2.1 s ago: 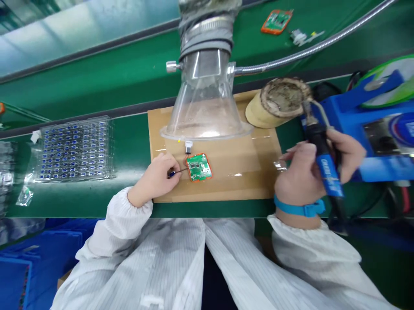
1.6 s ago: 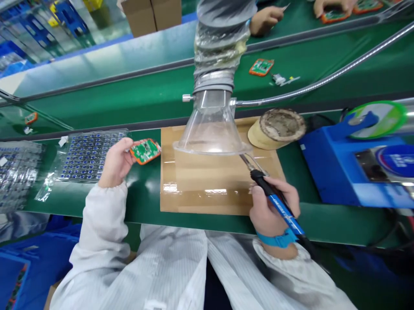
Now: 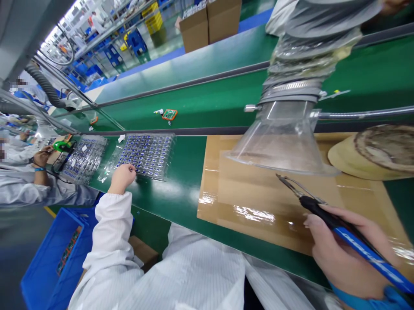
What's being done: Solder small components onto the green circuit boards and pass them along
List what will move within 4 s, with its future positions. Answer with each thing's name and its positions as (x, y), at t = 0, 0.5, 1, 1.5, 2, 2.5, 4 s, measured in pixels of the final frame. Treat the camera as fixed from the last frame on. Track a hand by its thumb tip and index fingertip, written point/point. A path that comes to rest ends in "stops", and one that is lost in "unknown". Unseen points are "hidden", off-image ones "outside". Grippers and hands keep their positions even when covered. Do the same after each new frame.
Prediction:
blue and black soldering iron: (349, 239) (344, 235) (342, 230) (335, 224) (333, 226) (337, 227) (346, 237)
clear plastic component tray: (146, 156) (145, 155) (143, 153) (143, 154) (143, 151) (137, 135) (209, 176)
batch of small blue components: (146, 156) (146, 156) (146, 156) (146, 156) (143, 151) (132, 145) (173, 172)
left hand: (133, 172)/(135, 172) (154, 175)/(150, 175) (161, 178)/(156, 179) (149, 174)/(146, 171) (127, 163)/(130, 153) (117, 150)/(116, 141) (166, 153)/(181, 163)

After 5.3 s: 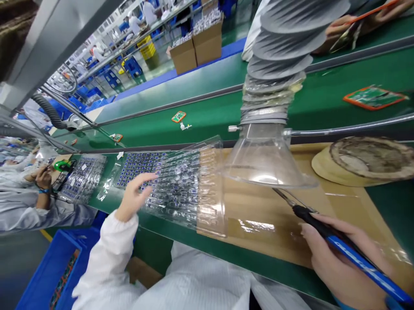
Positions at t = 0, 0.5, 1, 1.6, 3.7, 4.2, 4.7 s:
green circuit board with orange rim: (179, 116) (179, 116) (179, 116) (179, 116) (179, 116) (204, 107) (237, 96)
clear plastic component tray: (186, 185) (178, 176) (144, 153) (217, 194) (128, 165) (124, 152) (124, 152)
left hand: (158, 187)/(161, 177) (161, 206)/(166, 195) (147, 200)/(141, 192) (170, 201)/(173, 188) (124, 146)/(116, 141) unknown

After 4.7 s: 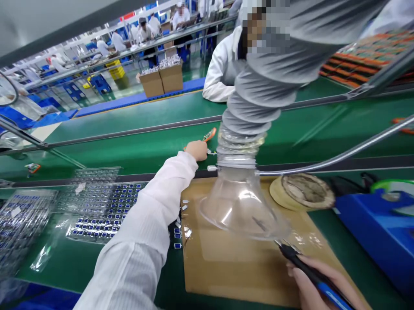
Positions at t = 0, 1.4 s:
blue and black soldering iron: (314, 278) outside
green circuit board with orange rim: (210, 135) (258, 258)
left hand: (203, 153)/(205, 150) (226, 251)/(226, 250)
right hand: (290, 263)/(297, 258) (345, 279)/(352, 273)

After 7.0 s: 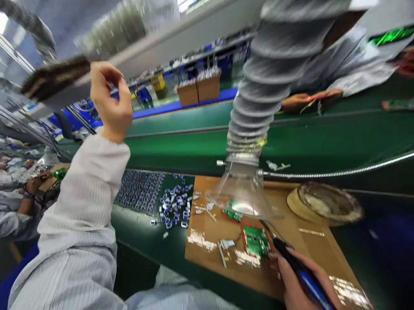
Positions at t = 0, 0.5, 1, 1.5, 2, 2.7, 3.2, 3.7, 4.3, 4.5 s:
blue and black soldering iron: (301, 271) (289, 292) (294, 287) (299, 288) (305, 290) outside outside outside outside outside
green circuit board with orange rim: (256, 241) (256, 247) (260, 249) (269, 246) stops
small blue wired component: hidden hidden (216, 232) (235, 250) (235, 248) (243, 241) (248, 240) (250, 240) stops
left hand: (124, 92)/(127, 88) (199, 219)/(196, 218) (212, 231)/(214, 232) (259, 266)/(256, 268) (258, 261)/(257, 265) (246, 244)/(242, 251) (244, 237)/(242, 245) (249, 238)/(246, 245) stops
right hand: (280, 259)/(285, 256) (259, 266)/(268, 254) (267, 268)/(273, 252) (261, 261)/(271, 251) (264, 258)/(274, 252) (315, 296)/(315, 291) (302, 290)/(304, 286) (301, 288)/(304, 284) (302, 285)/(303, 283) (298, 286)/(300, 284)

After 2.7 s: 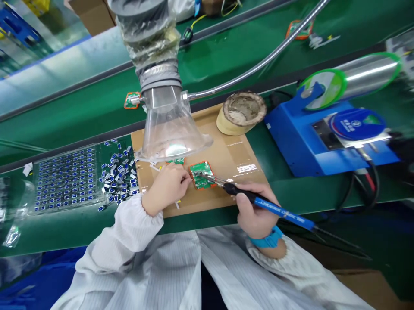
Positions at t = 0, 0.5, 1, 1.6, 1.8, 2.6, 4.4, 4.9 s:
blue and black soldering iron: (262, 202) (254, 202) (252, 202) (251, 203) (250, 205) (248, 211) hidden (245, 191)
green circuit board with orange rim: (133, 101) (133, 101) (133, 101) (133, 101) (133, 101) (133, 101) (54, 127) (72, 151)
small blue wired component: (186, 178) (189, 174) (191, 174) (192, 173) (193, 173) (193, 173) hidden hidden
left hand: (188, 179)/(187, 186) (186, 174)/(186, 182) (189, 173)/(189, 179) (189, 171)/(190, 176) (189, 171)/(189, 177) (190, 172)/(190, 177) (68, 120)/(67, 124) (76, 162)/(64, 173)
right hand: (235, 192)/(235, 188) (227, 193)/(228, 189) (227, 192)/(228, 188) (226, 191)/(227, 189) (224, 193)/(226, 191) (221, 194)/(223, 191) unknown

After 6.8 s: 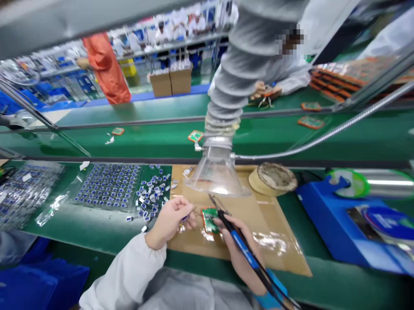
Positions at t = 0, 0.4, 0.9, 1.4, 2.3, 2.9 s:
blue and black soldering iron: (241, 242) (238, 239) (238, 237) (238, 238) (255, 260) (253, 262)
small blue wired component: (187, 216) (202, 225) (197, 225) (197, 225) (194, 216) (194, 216)
left hand: (194, 204)/(188, 210) (215, 221)/(208, 225) (217, 228)/(208, 231) (210, 225)/(207, 230) (199, 217)/(199, 223) (199, 217)/(198, 222)
right hand: (222, 230)/(222, 218) (213, 225)/(221, 216) (214, 224)/(220, 216) (213, 224)/(219, 218) (231, 243)/(233, 238) (230, 243)/(230, 239)

